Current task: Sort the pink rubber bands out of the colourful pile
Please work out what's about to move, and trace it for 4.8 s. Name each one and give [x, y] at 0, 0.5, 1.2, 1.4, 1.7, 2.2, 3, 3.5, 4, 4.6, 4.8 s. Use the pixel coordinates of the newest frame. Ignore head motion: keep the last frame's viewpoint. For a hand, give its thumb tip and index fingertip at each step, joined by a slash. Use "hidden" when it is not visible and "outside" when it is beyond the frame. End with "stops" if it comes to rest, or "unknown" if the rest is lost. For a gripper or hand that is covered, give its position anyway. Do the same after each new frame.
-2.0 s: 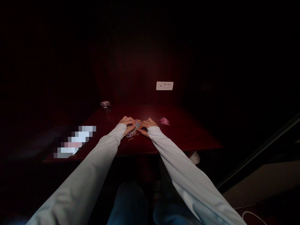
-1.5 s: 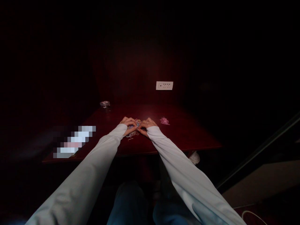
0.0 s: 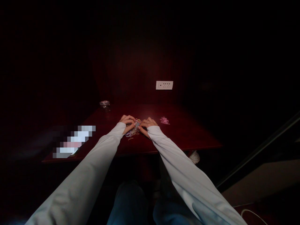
pile of colourful rubber bands: [135, 129] [136, 128] [136, 128] [136, 128] [136, 128] [136, 128] [132, 128] [128, 130] stops
pink rubber band: [140, 122] [167, 114] [168, 117] [168, 119] [168, 119] hidden hidden hidden hidden hidden hidden
left hand: [136, 122]/[134, 127] [134, 122]/[132, 127] [134, 123]/[132, 128] [133, 122]/[132, 127] [132, 121]/[133, 123] [131, 121]/[132, 119] [123, 114]/[127, 118] [121, 113]/[125, 120] [124, 114]/[126, 122] [124, 116]/[126, 122] [124, 117]/[126, 120]
right hand: [137, 127]/[137, 127] [168, 115]/[167, 113] [169, 118]/[168, 116] [173, 118]/[170, 118] [170, 120]/[169, 117] [168, 121]/[167, 116] [139, 125]/[137, 121] [129, 130]/[124, 128] [132, 126]/[129, 122] [132, 127]/[128, 123] [131, 129]/[128, 127]

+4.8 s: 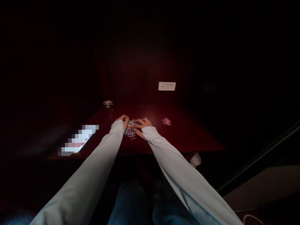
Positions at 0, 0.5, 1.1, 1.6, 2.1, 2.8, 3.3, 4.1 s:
left hand: [127, 118]/[129, 121] [127, 119]/[128, 121] [129, 116]/[130, 122] [132, 118]/[133, 122] [134, 119]/[136, 122] stops
right hand: [133, 129]/[131, 127] [135, 128]/[132, 124] [137, 126]/[132, 121] [138, 124]/[136, 120] [136, 124]/[136, 124] stops

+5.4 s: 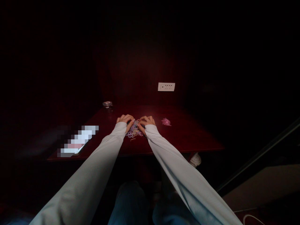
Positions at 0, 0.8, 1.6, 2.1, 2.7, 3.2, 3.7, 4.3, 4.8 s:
left hand: [133, 120]/[133, 122] [133, 120]/[133, 122] [132, 119]/[132, 121] [131, 118]/[131, 120] [130, 118]/[130, 120] [128, 117]/[129, 119] [124, 115]/[125, 117] [123, 115]/[125, 117] [126, 115]/[127, 118]

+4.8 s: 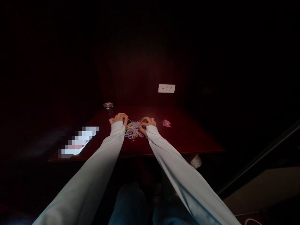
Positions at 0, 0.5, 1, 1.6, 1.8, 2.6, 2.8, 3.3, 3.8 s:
left hand: [126, 117]/[127, 119] [132, 120]/[132, 123] [133, 121]/[133, 124] [133, 121]/[133, 123] [133, 121]/[133, 123] [135, 123]/[135, 124] stops

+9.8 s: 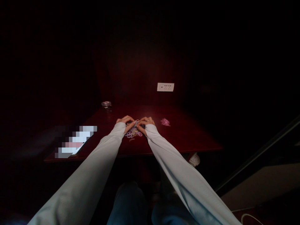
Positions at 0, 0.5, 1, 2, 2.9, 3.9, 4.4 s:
pink rubber band: [136, 122] [136, 122] [138, 121] [135, 122] [168, 118] [166, 121] [167, 121]
left hand: [134, 122]/[134, 123] [134, 122]/[134, 124] [134, 121]/[134, 124] [133, 120]/[132, 124] [131, 119]/[130, 125] stops
right hand: [135, 126]/[136, 126] [134, 126]/[136, 126] [134, 126]/[136, 126] [135, 126]/[136, 126] [169, 118]/[169, 119] [167, 121]/[167, 120] [172, 118]/[168, 117]

